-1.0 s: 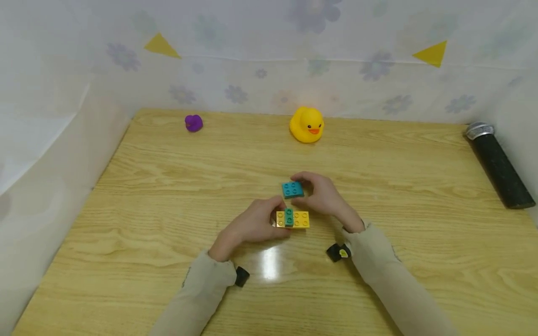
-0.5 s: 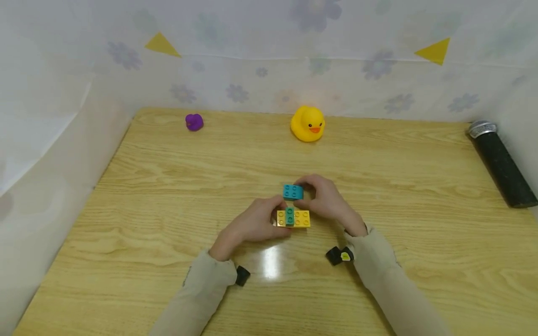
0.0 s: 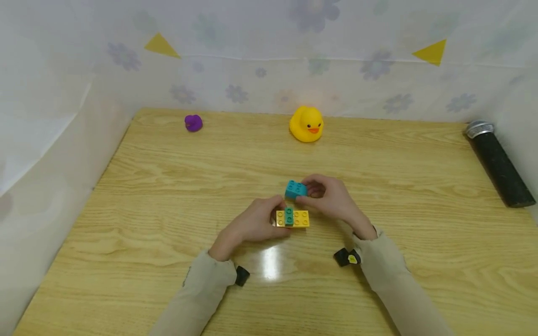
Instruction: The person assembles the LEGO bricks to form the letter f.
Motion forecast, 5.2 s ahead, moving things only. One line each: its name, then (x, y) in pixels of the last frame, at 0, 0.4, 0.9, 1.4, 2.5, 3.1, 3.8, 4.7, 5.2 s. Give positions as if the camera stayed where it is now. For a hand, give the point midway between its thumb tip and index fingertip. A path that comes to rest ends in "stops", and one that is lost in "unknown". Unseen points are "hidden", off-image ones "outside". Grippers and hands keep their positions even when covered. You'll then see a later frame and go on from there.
teal curved LEGO brick: (296, 189) (301, 188) (306, 191) (300, 198) (297, 209) (298, 211) (297, 212) (298, 204) (298, 201)
left hand: (290, 224) (290, 223) (290, 224) (290, 222) (290, 221) (290, 222) (289, 222) (287, 210) (287, 211)
right hand: (302, 192) (307, 191) (313, 194) (307, 202) (300, 213) (302, 212) (300, 214) (303, 208) (304, 212)

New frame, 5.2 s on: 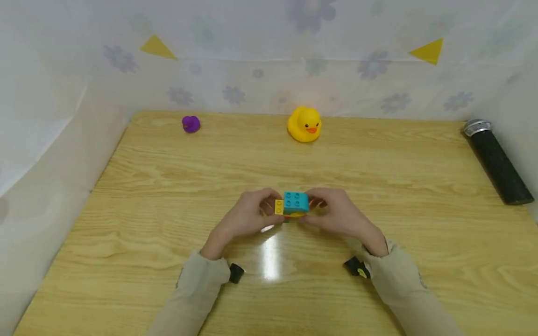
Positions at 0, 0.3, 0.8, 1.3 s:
teal curved LEGO brick: (296, 202) (295, 192) (296, 186) (298, 188)
right hand: (302, 213) (303, 208) (306, 202) (306, 204)

